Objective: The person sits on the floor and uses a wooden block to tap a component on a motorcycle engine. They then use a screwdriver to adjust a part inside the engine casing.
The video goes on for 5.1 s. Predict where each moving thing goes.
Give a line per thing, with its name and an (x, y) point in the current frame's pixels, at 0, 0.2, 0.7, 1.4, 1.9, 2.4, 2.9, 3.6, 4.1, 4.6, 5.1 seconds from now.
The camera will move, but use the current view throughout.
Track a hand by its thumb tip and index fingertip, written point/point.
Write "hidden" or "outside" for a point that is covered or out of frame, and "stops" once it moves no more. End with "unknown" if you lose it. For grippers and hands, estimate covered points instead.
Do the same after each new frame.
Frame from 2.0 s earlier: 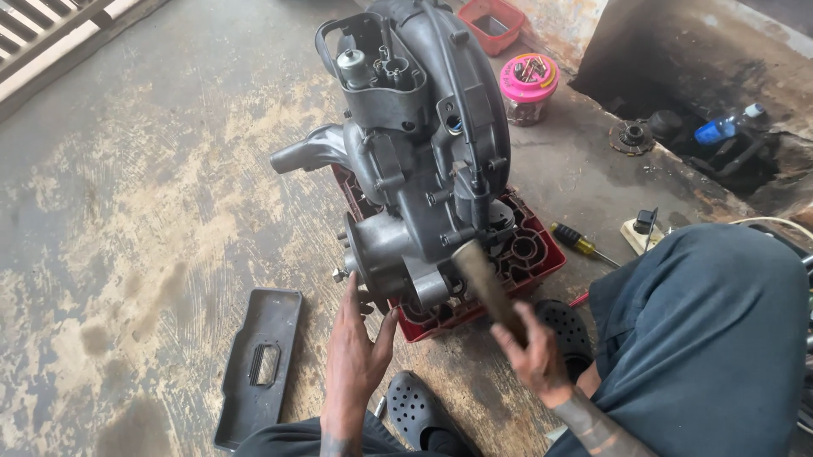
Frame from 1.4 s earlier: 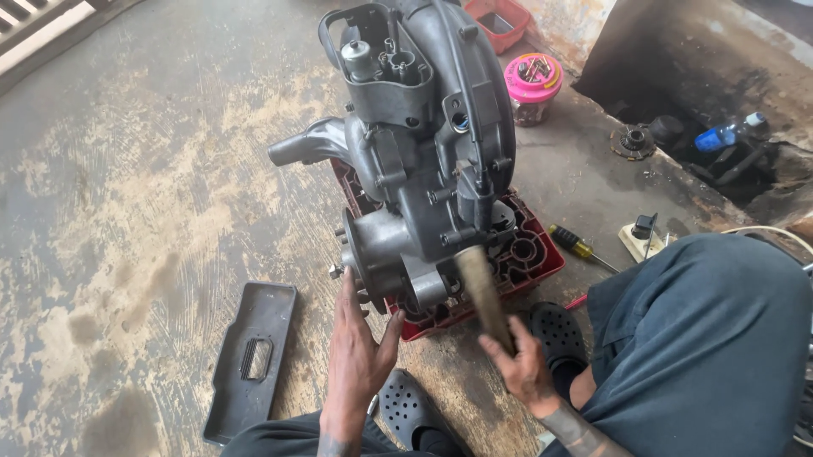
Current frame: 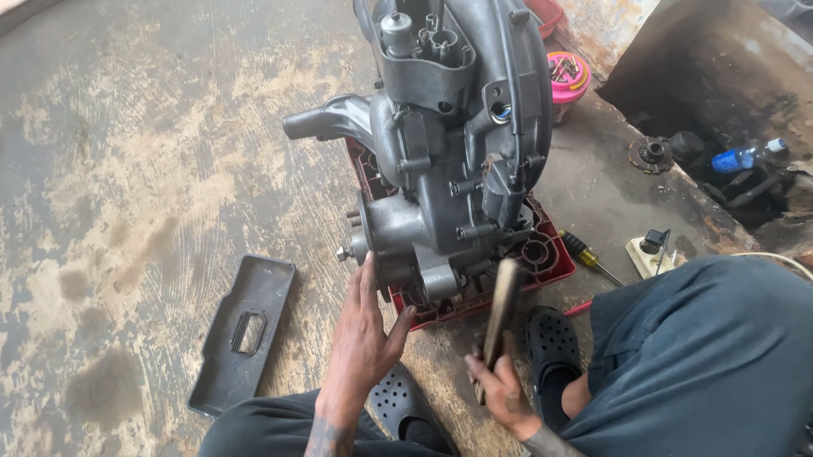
wooden-handled wire brush: (498, 325) (497, 325) (489, 329) (488, 275) (448, 223) (400, 161) (471, 270) (496, 278) (450, 276) (485, 280) (467, 272)
left hand: (413, 310)/(368, 256) (413, 310)/(369, 256) (384, 309)/(357, 252) (366, 291)/(335, 243) (309, 287)/(284, 262) (315, 285)/(343, 259) (362, 278)/(335, 244) (373, 258)/(350, 232) (369, 264)/(353, 237) (361, 266)/(341, 237) (348, 248)/(353, 274)
right hand: (466, 363)/(467, 351) (465, 361)/(466, 349) (482, 363)/(473, 340) (514, 306)/(503, 241) (410, 263)/(408, 268) (413, 260)/(423, 241) (487, 288)/(481, 246) (507, 303)/(504, 261) (458, 306)/(463, 272) (488, 306)/(502, 278) (478, 303)/(488, 279)

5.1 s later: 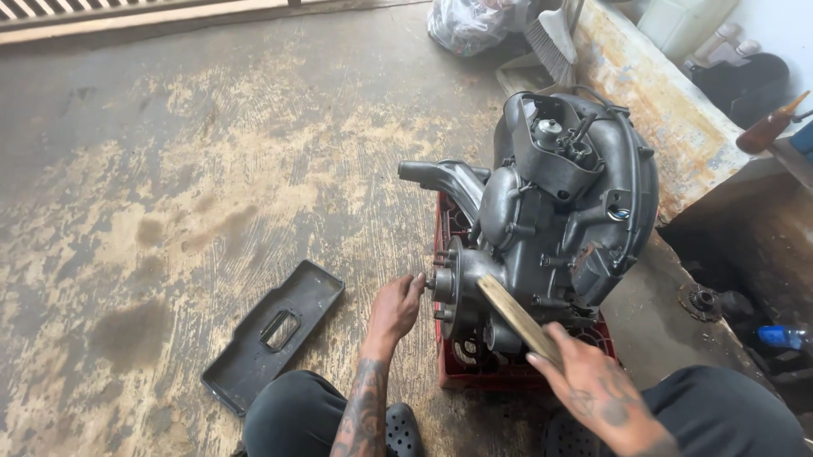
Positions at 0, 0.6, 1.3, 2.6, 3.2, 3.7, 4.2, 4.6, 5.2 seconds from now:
wooden-handled wire brush: (527, 330) (527, 329) (535, 338) (535, 346) (538, 343) (542, 349) (535, 337) (536, 338) (544, 339)
left hand: (421, 277)/(416, 301) (422, 281)/(425, 284) (424, 276)/(410, 272) (415, 290)/(420, 276) (422, 291)/(423, 280) (420, 281)/(421, 295) (413, 275)/(419, 280) (425, 287)/(426, 279) (423, 283)/(428, 276)
right hand: (533, 360)/(544, 343) (533, 357)/(539, 339) (537, 364)/(548, 342) (539, 374)/(553, 341) (545, 374)/(557, 344) (551, 376)/(562, 347) (542, 369)/(555, 335) (543, 366)/(554, 339) (551, 361)/(557, 338)

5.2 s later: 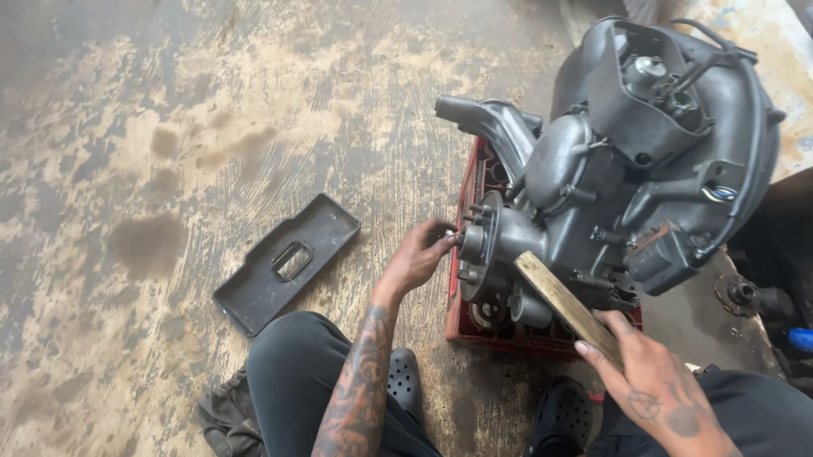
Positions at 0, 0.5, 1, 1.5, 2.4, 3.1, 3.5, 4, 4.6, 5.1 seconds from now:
wooden-handled wire brush: (578, 319) (583, 312) (578, 307) (573, 307) (571, 314) (595, 311) (610, 306) (590, 317) (581, 321) (604, 310)
left hand: (451, 238)/(456, 232) (450, 227)/(448, 239) (449, 239)/(451, 235) (456, 233)/(455, 233) (455, 242)/(457, 233) (448, 253)/(445, 222) (446, 258)/(442, 219) (448, 262)/(442, 225) (452, 266)/(439, 227) (462, 269)/(455, 273)
right hand: (584, 345)/(592, 320) (590, 338)/(597, 307) (582, 332)/(592, 296) (580, 333)/(590, 297) (583, 340)/(589, 299) (600, 338)/(590, 293) (615, 330)/(596, 291) (603, 340)/(587, 302) (598, 341)/(580, 306) (613, 338)/(597, 302)

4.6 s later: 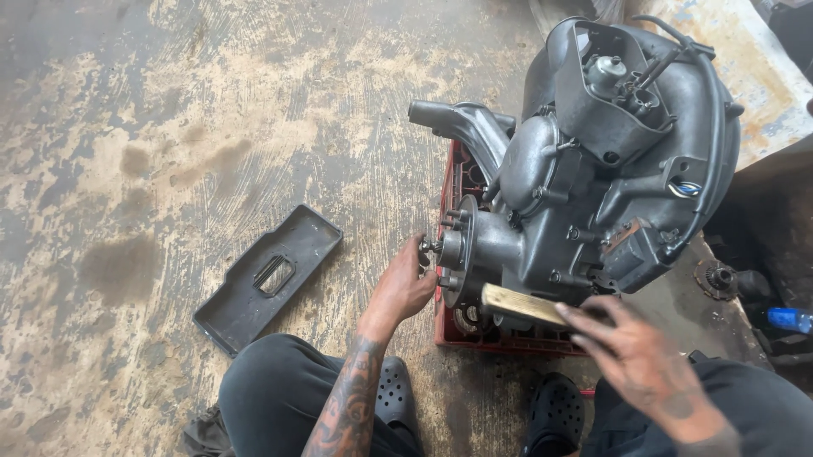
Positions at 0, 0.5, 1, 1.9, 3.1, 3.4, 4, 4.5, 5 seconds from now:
wooden-handled wire brush: (565, 319) (588, 306) (585, 314) (588, 310) (560, 309) (562, 314) (588, 315) (625, 302) (594, 317)
left hand: (434, 271)/(420, 231) (444, 274)/(438, 277) (440, 292)/(455, 278) (415, 280)/(414, 272) (417, 292)/(410, 282) (422, 290)/(416, 300) (427, 285)/(420, 296) (430, 293)/(423, 289) (428, 297)/(423, 283)
right hand: (583, 338)/(563, 304) (598, 333)/(580, 298) (604, 342)/(585, 304) (604, 337)/(588, 297) (582, 332)/(559, 298) (586, 339)/(563, 306) (596, 336)/(572, 303) (610, 327)/(588, 295) (600, 339)/(572, 307)

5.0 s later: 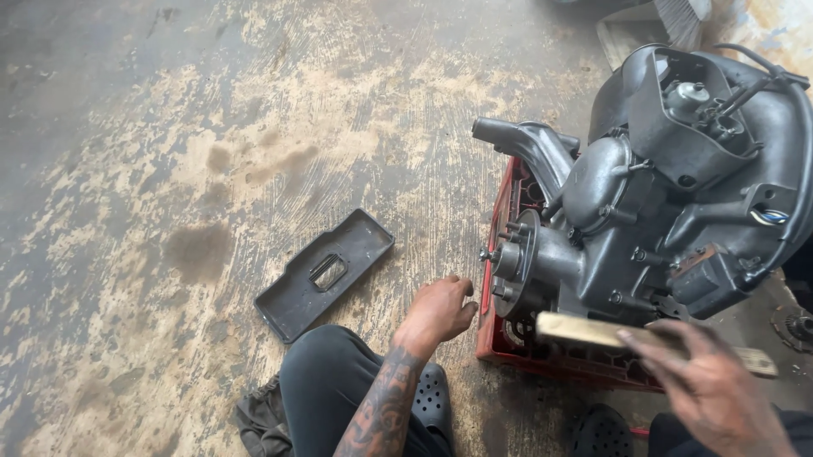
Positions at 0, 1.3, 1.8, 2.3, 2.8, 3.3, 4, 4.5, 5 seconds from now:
wooden-handled wire brush: (650, 343) (658, 330) (646, 336) (690, 328) (641, 343) (689, 337) (668, 338) (664, 337) (652, 343)
left hand: (477, 304)/(473, 291) (492, 328)/(482, 308) (489, 325)/(483, 317) (489, 329)/(487, 304) stops
right hand: (656, 366)/(627, 330) (652, 351)/(629, 321) (651, 355)/(628, 324) (674, 356)/(654, 318) (648, 360)/(624, 325) (674, 355)/(649, 323) (662, 361)/(636, 330) (657, 356)/(630, 326) (654, 358)/(627, 328)

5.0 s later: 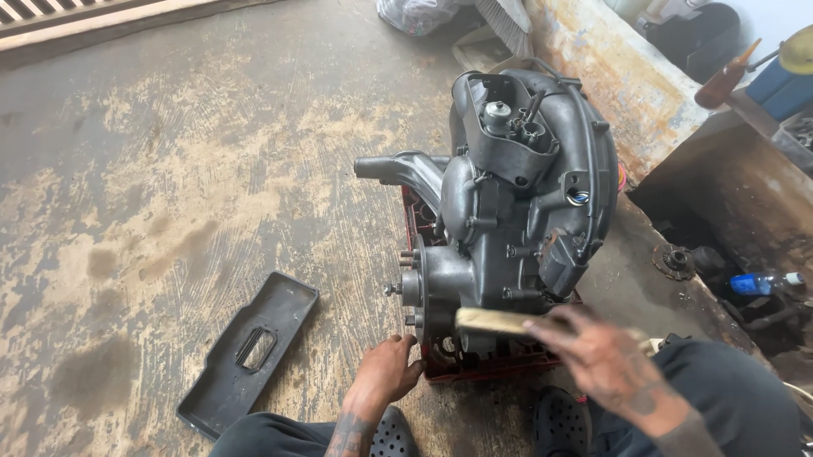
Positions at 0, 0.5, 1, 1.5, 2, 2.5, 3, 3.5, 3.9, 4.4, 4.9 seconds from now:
wooden-handled wire brush: (553, 329) (573, 317) (541, 331) (572, 320) (537, 337) (572, 316) (548, 327) (563, 322) (542, 336) (578, 320) (549, 333)
right hand: (559, 342)/(530, 322) (567, 336)/(537, 317) (551, 344)/(522, 325) (566, 339)/(540, 318) (549, 348)/(518, 328) (574, 333)/(535, 316) (557, 340)/(524, 325) (564, 337)/(535, 319) (553, 345)/(524, 332) (574, 333)/(541, 315) (555, 347)/(526, 327)

